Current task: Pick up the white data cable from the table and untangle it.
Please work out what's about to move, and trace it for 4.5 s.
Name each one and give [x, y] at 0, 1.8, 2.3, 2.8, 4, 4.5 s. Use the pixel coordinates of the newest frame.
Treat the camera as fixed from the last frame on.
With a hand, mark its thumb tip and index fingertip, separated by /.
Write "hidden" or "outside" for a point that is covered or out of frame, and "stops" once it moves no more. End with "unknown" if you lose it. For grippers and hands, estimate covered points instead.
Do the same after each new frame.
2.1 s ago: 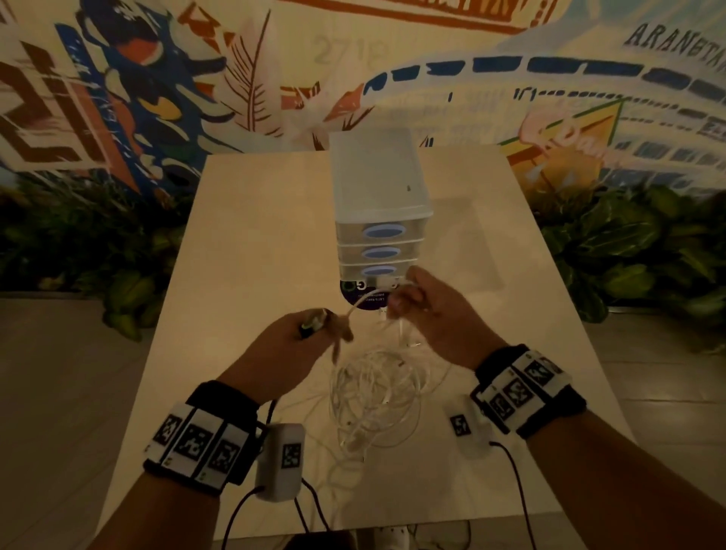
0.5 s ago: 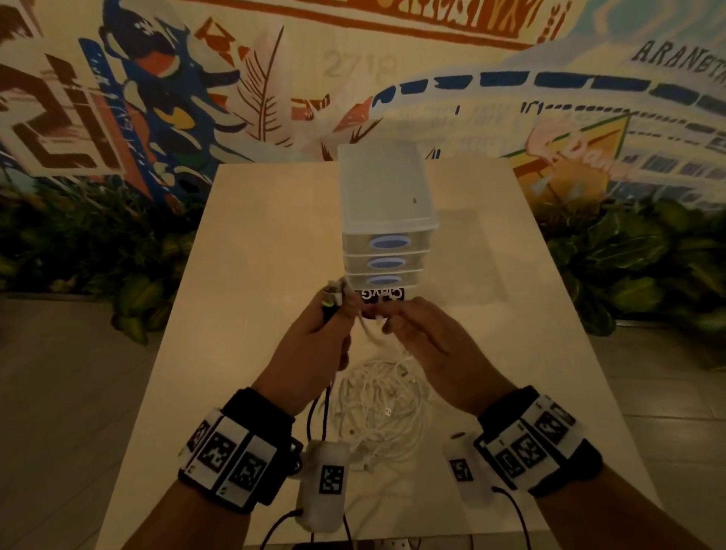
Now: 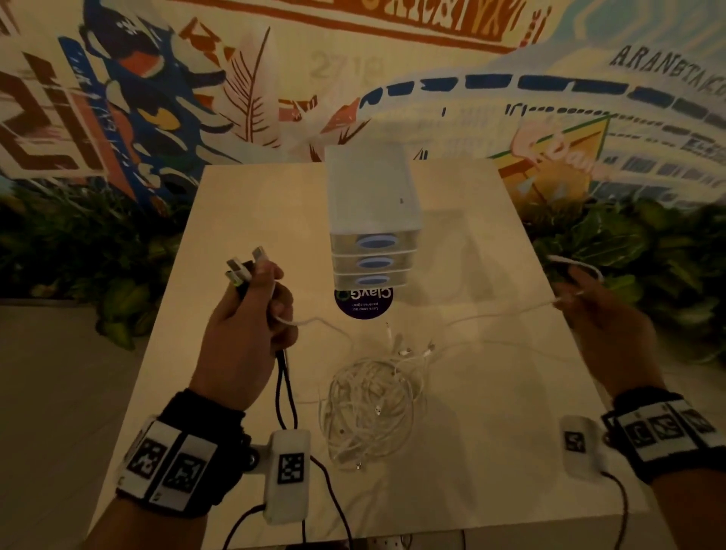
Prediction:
bundle of black and white USB cables: [245, 278] [341, 309] hidden hidden [289, 278] [321, 291]
left hand: [264, 265]/[285, 283] [385, 316]/[358, 332] unknown

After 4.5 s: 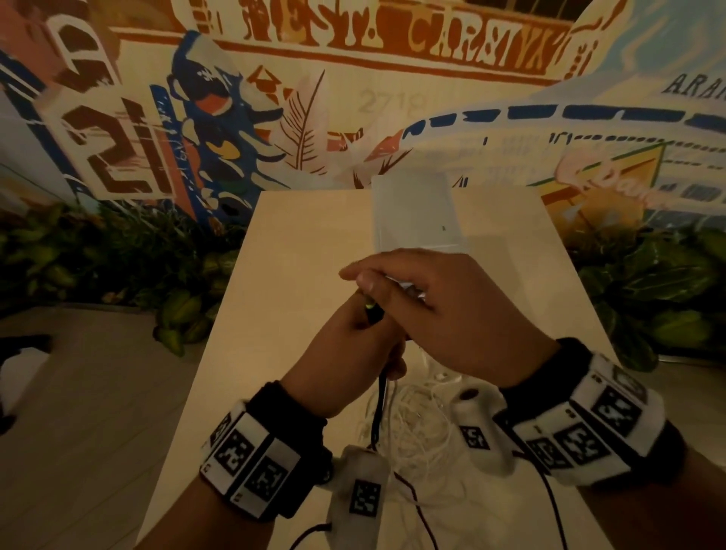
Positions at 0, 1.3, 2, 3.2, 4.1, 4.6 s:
bundle of black and white USB cables: [373, 311] [391, 297] [371, 277] [295, 244] [262, 206] [266, 224]
left hand: [413, 311]/[415, 326] [423, 299]/[424, 300] [410, 273]/[404, 285] [362, 235]/[381, 275] [318, 186]/[333, 225] [319, 214]/[331, 249]
right hand: [369, 273]/[343, 267] [390, 266]/[373, 259] [395, 344]/[397, 379] [414, 453]/[419, 466] [444, 487]/[478, 510] outside

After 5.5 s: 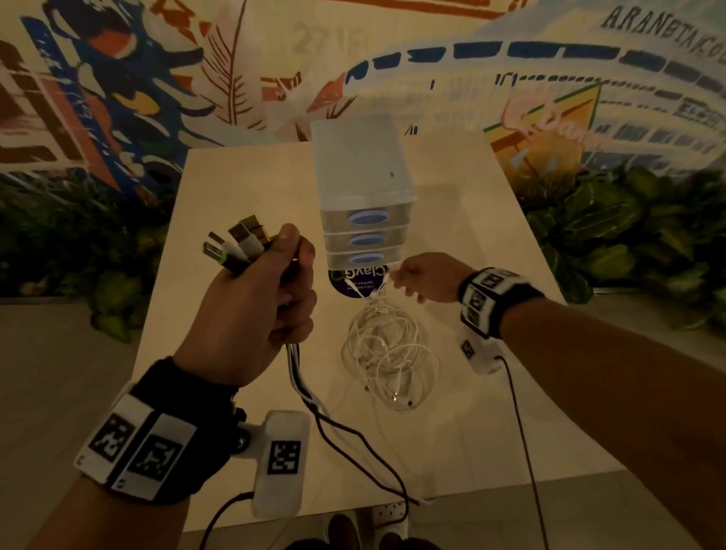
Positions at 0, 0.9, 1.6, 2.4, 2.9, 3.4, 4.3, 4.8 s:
bundle of black and white USB cables: [242, 247] [250, 275] [337, 276] [340, 281] [356, 309] [369, 318] [371, 315] [376, 311]
tangled white data cable: [388, 349] [382, 345] [405, 341] [388, 329] [398, 309] [399, 313] [403, 314] [411, 311]
left hand: [293, 230]/[302, 269] [293, 262]/[306, 295] [367, 267]/[388, 266] [361, 281]/[367, 317] [375, 312]/[376, 330] [390, 330]/[384, 346] [382, 316]/[381, 333] [389, 314]/[383, 328]
right hand: [391, 275]/[399, 290] [394, 284]/[398, 289] [408, 272]/[404, 270] [416, 310]/[407, 325] [423, 283]/[411, 298] [435, 278]/[424, 293] [422, 323]/[434, 305] [417, 322]/[419, 304]

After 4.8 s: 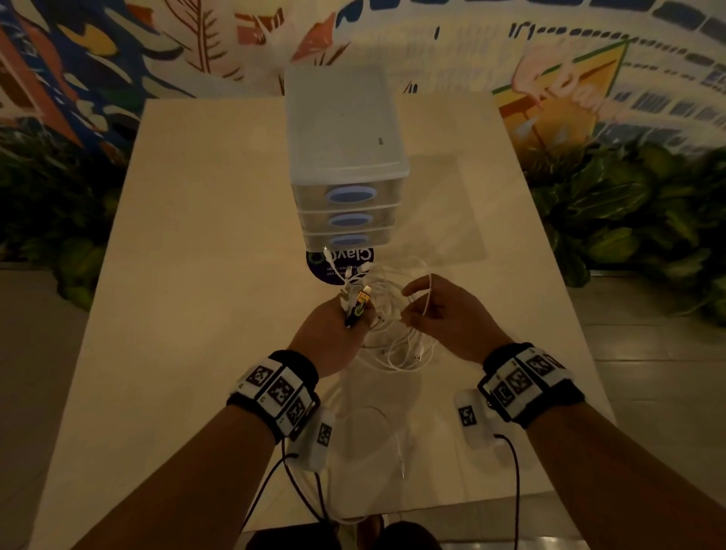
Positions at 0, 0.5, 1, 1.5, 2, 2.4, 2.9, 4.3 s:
bundle of black and white USB cables: [356, 305] [344, 299] [296, 279] [321, 299] [246, 266] [266, 286] [250, 282] [238, 280]
tangled white data cable: [392, 324] [385, 322] [365, 326] [364, 347] [359, 334] [364, 336] [368, 337] [357, 344]
left hand: [371, 309]/[363, 326] [363, 297]/[358, 317] [328, 273]/[327, 301] [374, 312]/[346, 319] [276, 246]/[294, 289] [308, 282]/[295, 304] [322, 303]/[282, 299] [301, 261]/[309, 256]
right hand: [403, 318]/[406, 298] [381, 324]/[381, 299] [380, 321]/[379, 313] [357, 323]/[353, 323] [381, 326]/[375, 333] [383, 294]/[373, 302] [419, 293]/[414, 269] [347, 310]/[344, 313]

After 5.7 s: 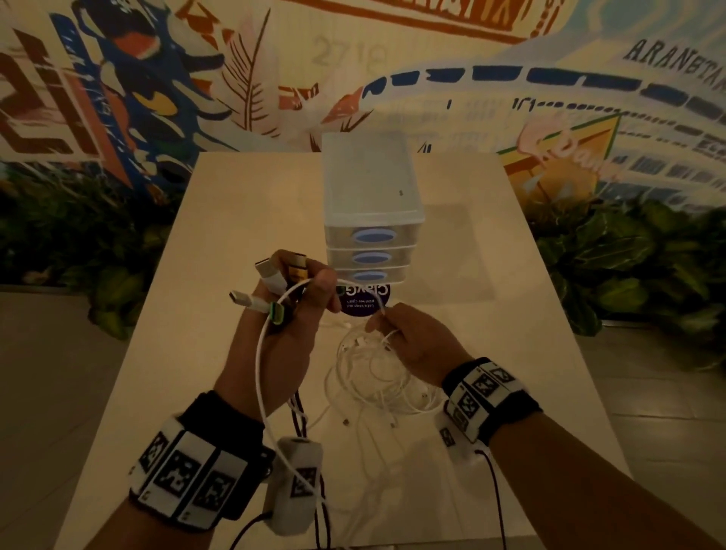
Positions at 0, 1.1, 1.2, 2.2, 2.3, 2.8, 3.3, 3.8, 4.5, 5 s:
bundle of black and white USB cables: [278, 295] [297, 301] [285, 297] [233, 274] [283, 288] [391, 327] [375, 315] [207, 237] [233, 238] [132, 230]
tangled white data cable: [377, 369] [366, 373] [366, 372] [391, 370] [397, 372] [435, 392] [414, 388] [400, 387] [437, 385] [376, 374]
left hand: [328, 274]/[325, 291] [330, 287]/[340, 302] [321, 276]/[330, 296] [267, 268]/[282, 263] [321, 273]/[337, 270] [437, 318]/[453, 301] [394, 315]/[396, 331] [224, 191]/[247, 263] [322, 199]/[293, 262] [197, 159]/[229, 245]
right hand: [386, 328]/[370, 331] [371, 338]/[357, 343] [371, 338]/[359, 344] [535, 317]/[524, 304] [512, 310]/[489, 318] [441, 325]/[418, 309] [411, 355]/[415, 313] [669, 349]/[634, 362] [416, 362]/[407, 300] [387, 382]/[359, 360]

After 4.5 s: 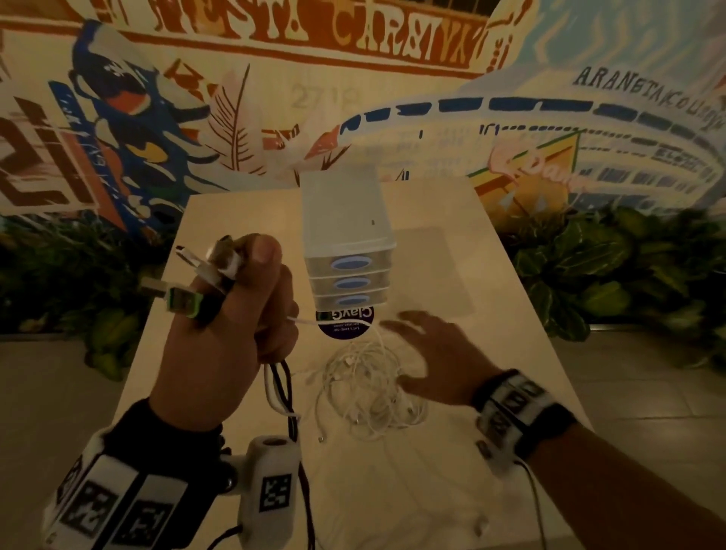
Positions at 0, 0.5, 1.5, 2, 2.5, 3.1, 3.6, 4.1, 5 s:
bundle of black and white USB cables: [206, 284] [126, 284] [31, 271] [184, 280] [275, 305] [116, 259] [275, 276] [313, 293] [346, 425]
tangled white data cable: [370, 388] [350, 390] stops
left hand: [275, 248]/[259, 298] [175, 227]/[206, 288] [78, 221]/[120, 277] [244, 253]/[247, 302] [336, 277]/[350, 342] [171, 228]/[207, 285] [325, 271]/[292, 314] [350, 304]/[325, 322] [362, 332]/[361, 349]
right hand: [398, 379]/[386, 320] [372, 400]/[345, 381] [513, 362]/[551, 400] unknown

